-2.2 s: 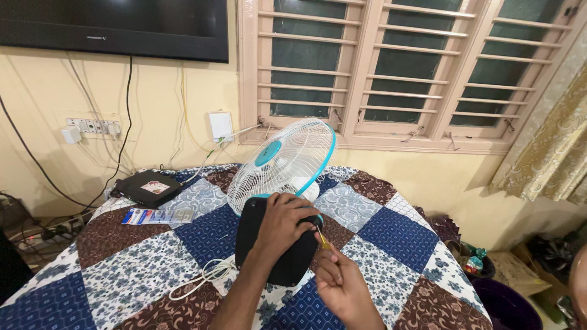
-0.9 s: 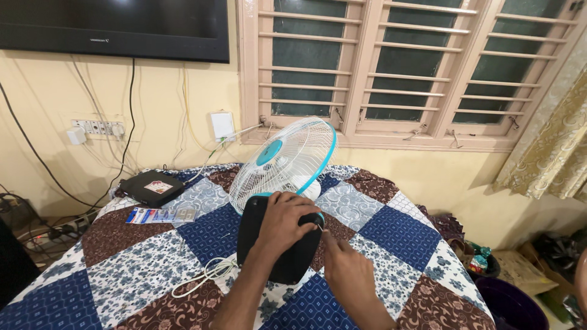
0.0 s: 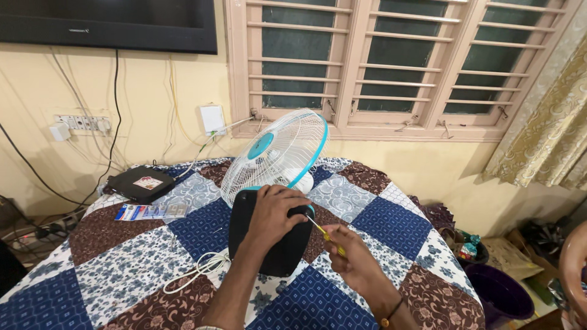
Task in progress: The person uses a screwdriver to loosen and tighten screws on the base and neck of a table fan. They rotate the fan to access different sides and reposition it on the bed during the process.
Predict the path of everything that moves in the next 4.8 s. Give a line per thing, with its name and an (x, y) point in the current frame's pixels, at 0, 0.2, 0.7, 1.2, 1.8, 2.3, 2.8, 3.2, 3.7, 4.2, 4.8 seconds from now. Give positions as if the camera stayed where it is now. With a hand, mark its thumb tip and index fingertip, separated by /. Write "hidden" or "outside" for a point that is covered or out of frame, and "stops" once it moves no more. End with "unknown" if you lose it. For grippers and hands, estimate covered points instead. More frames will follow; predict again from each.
yellow-handled screwdriver: (327, 237) (328, 235) (328, 237) (330, 234) (320, 230) (316, 227) (314, 224) (321, 230) (330, 237) (359, 243) (351, 250)
left hand: (307, 221)/(309, 204) (307, 220)/(309, 203) (307, 220)/(308, 202) (307, 219)/(308, 201) (307, 219)/(307, 201) (308, 219)/(308, 201) (308, 219)/(310, 203) (308, 217)/(310, 201) (305, 220)/(306, 201) (306, 229)/(293, 186) (308, 251)/(272, 229)
right hand: (330, 231)/(322, 232) (326, 235)/(322, 231) (326, 246)/(326, 226) (329, 242)/(329, 229) (325, 247)/(321, 230) (322, 245)/(319, 225) (318, 238)/(318, 221) (323, 230)/(314, 226) (338, 236)/(326, 235) (359, 250)/(357, 242) (349, 255)/(350, 242)

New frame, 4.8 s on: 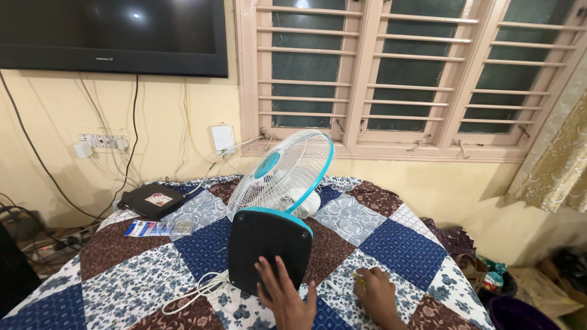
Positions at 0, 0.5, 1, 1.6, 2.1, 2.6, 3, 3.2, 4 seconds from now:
left hand: (312, 279)/(275, 254) (303, 277)/(272, 244) (295, 271)/(267, 243) (311, 279)/(297, 259) (335, 253)/(318, 226) (307, 251)/(293, 231) (298, 258)/(294, 231) (292, 246)/(287, 220) (286, 245)/(278, 223)
right hand: (357, 285)/(358, 271) (342, 255)/(344, 244) (340, 255)/(343, 245) (340, 261)/(350, 246) (339, 248)/(349, 224) (323, 245)/(336, 213) (304, 227)/(319, 195) (305, 218)/(316, 190) (301, 224)/(309, 201)

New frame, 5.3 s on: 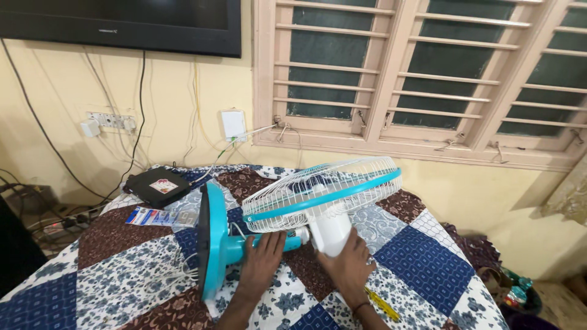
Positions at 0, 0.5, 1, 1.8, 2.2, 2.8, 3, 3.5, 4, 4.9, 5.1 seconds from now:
small white plastic knob: (344, 311) (344, 311) (344, 311) (344, 311) (344, 311) (344, 311) (349, 305) (363, 290) (376, 276) (373, 267) (368, 267)
left hand: (271, 255)/(282, 231) (270, 247)/(285, 225) (268, 251)/(282, 221) (271, 244)/(282, 220) (266, 247)/(278, 224) (317, 249)/(316, 233) (345, 257)/(339, 236) (346, 273)/(343, 241) (345, 272)/(341, 241) (347, 272)/(331, 233) (345, 273)/(328, 234)
right hand: (319, 254)/(357, 228) (319, 259)/(360, 234) (330, 248)/(349, 232) (317, 261)/(346, 247) (327, 269)/(352, 248) (346, 304)/(350, 290) (337, 313)/(344, 293) (358, 293)/(357, 287) (375, 276)/(375, 266) (364, 271)/(365, 262) (362, 271)/(362, 265)

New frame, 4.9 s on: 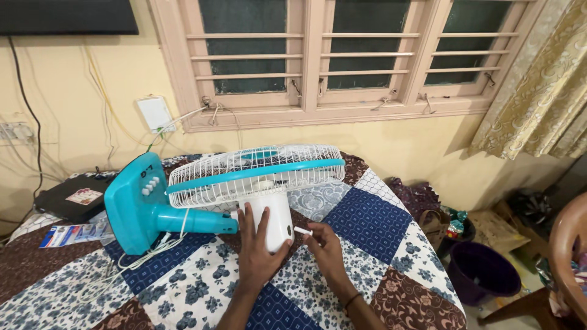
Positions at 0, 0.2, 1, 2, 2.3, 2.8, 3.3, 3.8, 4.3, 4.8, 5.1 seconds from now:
left hand: (289, 241)/(266, 208) (288, 243)/(265, 209) (289, 242)/(265, 210) (277, 231)/(237, 222) (281, 231)/(238, 223) (286, 234)/(239, 223) (284, 231)/(238, 222) (283, 235)/(244, 224) (283, 236)/(245, 224) (288, 237)/(248, 229) (289, 235)/(248, 229)
right hand: (306, 236)/(307, 228) (305, 237)/(305, 231) (300, 233)/(304, 223) (292, 231)/(295, 229) (301, 230)/(303, 226) (297, 232)/(300, 231) (297, 232)/(300, 228) (296, 233)/(300, 225) (295, 232)/(300, 226) (299, 229)/(302, 220) (300, 230)/(306, 225)

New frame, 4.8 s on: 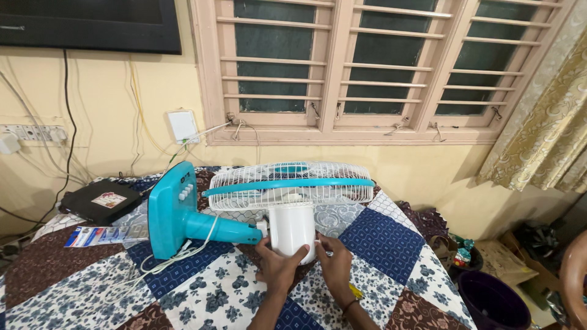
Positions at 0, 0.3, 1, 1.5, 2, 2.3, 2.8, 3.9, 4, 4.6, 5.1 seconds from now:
yellow-handled screwdriver: (353, 291) (353, 291) (353, 291) (353, 291) (353, 291) (353, 291) (353, 291) (353, 291) (353, 291) (350, 273) (345, 265)
left hand: (307, 251)/(266, 241) (308, 249)/(267, 241) (310, 248)/(267, 239) (309, 248)/(266, 235) (309, 248)/(266, 239) (310, 245)/(271, 236) (311, 247)/(271, 237) (287, 250)/(270, 243) (288, 256)/(275, 245) (318, 244)/(315, 243) (317, 249)/(320, 248)
right hand: (317, 244)/(320, 236) (318, 245)/(324, 240) (321, 243)/(325, 240) (318, 245)/(320, 240) (321, 244)/(321, 242) (321, 242)/(322, 239) (322, 241)/(329, 237) (345, 252)/(343, 248) (350, 267)/(350, 264) (353, 280)/(355, 279) (348, 272)/(346, 271)

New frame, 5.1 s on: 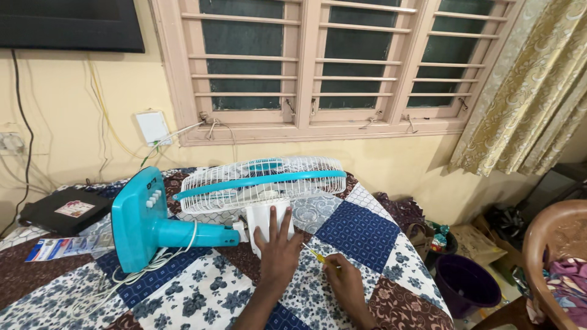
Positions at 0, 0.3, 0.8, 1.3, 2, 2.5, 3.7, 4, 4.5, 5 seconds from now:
yellow-handled screwdriver: (321, 258) (327, 256) (284, 273) (247, 277) (254, 258) (256, 266) (245, 265) (252, 267) (237, 271) (218, 271)
left hand: (295, 246)/(298, 243) (289, 255)/(287, 231) (208, 258)/(205, 235) (204, 241)/(210, 216) (207, 243)/(217, 223) (211, 254)/(220, 230) (211, 251)/(220, 230) (210, 254)/(219, 234) (208, 266)/(219, 236) (206, 265)/(216, 238)
right hand: (327, 266)/(325, 264) (329, 262)/(329, 262) (292, 271)/(296, 263) (267, 282)/(266, 277) (272, 264)/(269, 257) (276, 264)/(276, 256) (268, 258)/(269, 246) (271, 261)/(272, 251) (263, 270)/(261, 260) (248, 273)/(246, 261)

